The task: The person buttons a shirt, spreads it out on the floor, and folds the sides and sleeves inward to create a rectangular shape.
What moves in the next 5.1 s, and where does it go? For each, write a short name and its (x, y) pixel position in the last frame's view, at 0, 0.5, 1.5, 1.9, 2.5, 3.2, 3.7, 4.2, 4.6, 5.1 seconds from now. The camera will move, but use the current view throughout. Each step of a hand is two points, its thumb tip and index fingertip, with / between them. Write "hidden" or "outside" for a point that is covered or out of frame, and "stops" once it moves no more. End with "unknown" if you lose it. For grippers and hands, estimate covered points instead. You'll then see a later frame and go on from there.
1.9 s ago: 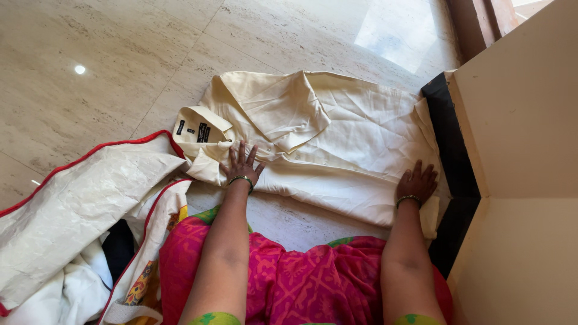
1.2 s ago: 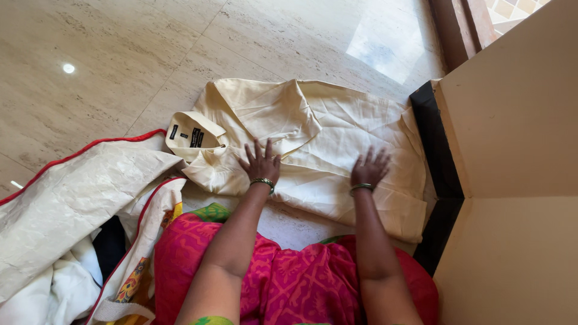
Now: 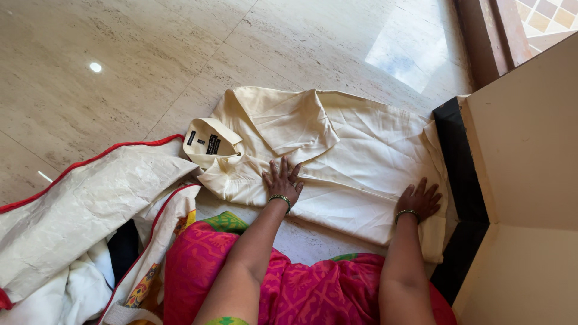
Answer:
cream collared shirt: (320, 167) (320, 172) (305, 170) (306, 169) (315, 178) (319, 190) (317, 192) (315, 195) (316, 186) (313, 174)
left hand: (302, 184)/(299, 163) (302, 191)/(298, 171) (250, 118)/(252, 85) (245, 108)/(247, 104) (241, 125)/(248, 122) (228, 144)/(234, 139) (230, 154)/(231, 148) (306, 182)/(305, 162) (299, 174)/(294, 152) (296, 157)/(293, 136)
right hand: (411, 184)/(426, 176) (411, 188)/(426, 178) (405, 139)/(418, 118) (423, 134)/(430, 118) (463, 170)/(451, 167) (461, 208)/(457, 204) (442, 222)/(446, 224) (356, 187)/(372, 177) (370, 183)/(386, 172) (394, 171)/(411, 163)

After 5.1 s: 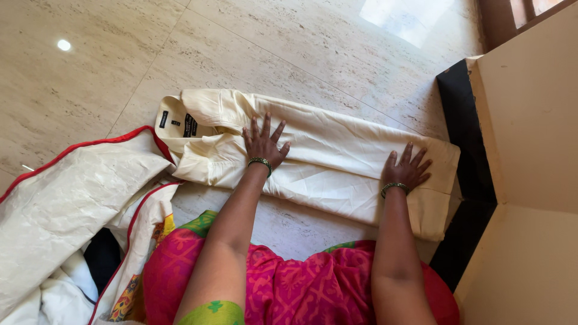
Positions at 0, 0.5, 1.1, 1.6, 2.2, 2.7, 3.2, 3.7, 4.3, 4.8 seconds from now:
left hand: (288, 144)/(284, 121) (289, 143)/(283, 120) (287, 146)/(284, 126) (280, 162)/(276, 140) (228, 170)/(208, 163) (230, 157)/(201, 146) (238, 162)/(211, 146) (308, 200)/(310, 171) (305, 200)/(305, 173) (321, 200)/(316, 175)
right hand: (394, 153)/(412, 143) (421, 160)/(438, 151) (418, 169)/(433, 160) (410, 173)/(427, 160) (322, 182)/(326, 163) (339, 177)/(347, 160) (417, 185)/(441, 184) (419, 192)/(450, 207) (428, 194)/(440, 191) (384, 167)/(390, 157)

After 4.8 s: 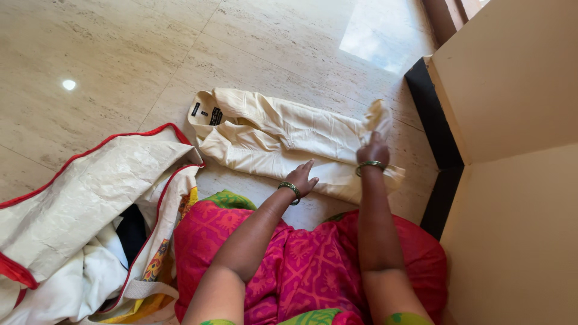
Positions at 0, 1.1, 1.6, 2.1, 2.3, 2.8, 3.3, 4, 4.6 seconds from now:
cream collared shirt: (294, 146) (283, 143) (285, 144) (306, 157) (304, 158) (282, 154) stops
left hand: (317, 180)/(311, 159) (313, 199)/(317, 176) (315, 197)/(319, 173) (338, 218)/(338, 192) (346, 217)/(335, 186) (302, 189)/(296, 179) (306, 192)/(286, 175) (311, 202)/(305, 197) (313, 190)/(301, 169)
right hand: (368, 146)/(373, 137) (334, 147)/(345, 136) (362, 156)/(382, 156) (374, 170)/(380, 162) (361, 163)/(370, 152) (324, 150)/(329, 147) (302, 161)/(309, 146) (334, 158)/(354, 151) (324, 163)/(345, 159)

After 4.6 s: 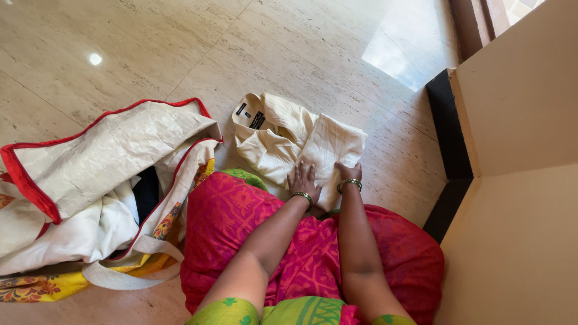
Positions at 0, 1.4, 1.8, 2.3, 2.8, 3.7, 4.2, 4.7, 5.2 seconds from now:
cream collared shirt: (300, 149) (301, 139) (299, 139) (326, 150) (328, 151) (329, 153) (329, 150) (319, 159) (321, 164)
left hand: (321, 185)/(312, 163) (293, 146)/(286, 133) (274, 134)/(249, 126) (298, 176)/(298, 167) (300, 180)/(303, 174) (319, 180)/(295, 168) (300, 169)/(294, 156) (295, 162)/(260, 168) (295, 152)/(275, 137)
right hand: (335, 160)/(356, 160) (292, 158)/(299, 140) (288, 158)/(294, 140) (320, 153)/(330, 136) (304, 157)/(313, 140) (332, 153)/(341, 142) (332, 163)/(351, 160) (342, 149)/(363, 140) (348, 155)/(374, 146)

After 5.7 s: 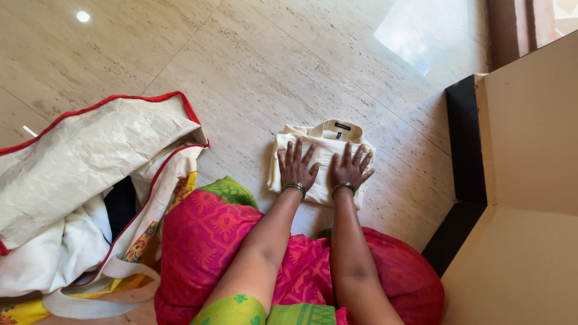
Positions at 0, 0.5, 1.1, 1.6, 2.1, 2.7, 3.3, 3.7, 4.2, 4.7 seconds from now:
cream collared shirt: (322, 165) (325, 162) (337, 165) (337, 162) (333, 160) (332, 136) (334, 114) (320, 168) (321, 196) (321, 189)
left hand: (318, 165)/(313, 145) (311, 150)/(294, 130) (302, 142)/(297, 134) (302, 138)/(293, 133) (318, 148)/(304, 127) (318, 124)/(304, 104) (319, 104)/(303, 85) (304, 159)/(289, 139) (303, 179)/(279, 168) (299, 177)/(283, 163)
right hand: (336, 154)/(350, 142) (355, 152)/(380, 145) (384, 164)/(386, 169) (379, 164)/(383, 161) (352, 151)/(375, 146) (353, 125)/(375, 119) (354, 102)/(376, 95) (339, 160)/(360, 150) (344, 189)/(353, 182) (336, 190)/(338, 181)

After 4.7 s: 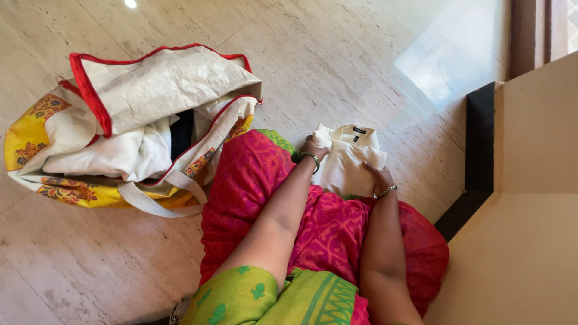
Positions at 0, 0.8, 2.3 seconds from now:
cream collared shirt: (349, 162) (248, 134) (104, 173)
white and yellow bag with red trim: (135, 134) (135, 134) (168, 111)
left hand: (330, 151)/(316, 138) (204, 128)/(192, 111) outside
right hand: (364, 162)/(365, 156) (290, 124)/(289, 106) (127, 132)/(118, 120)

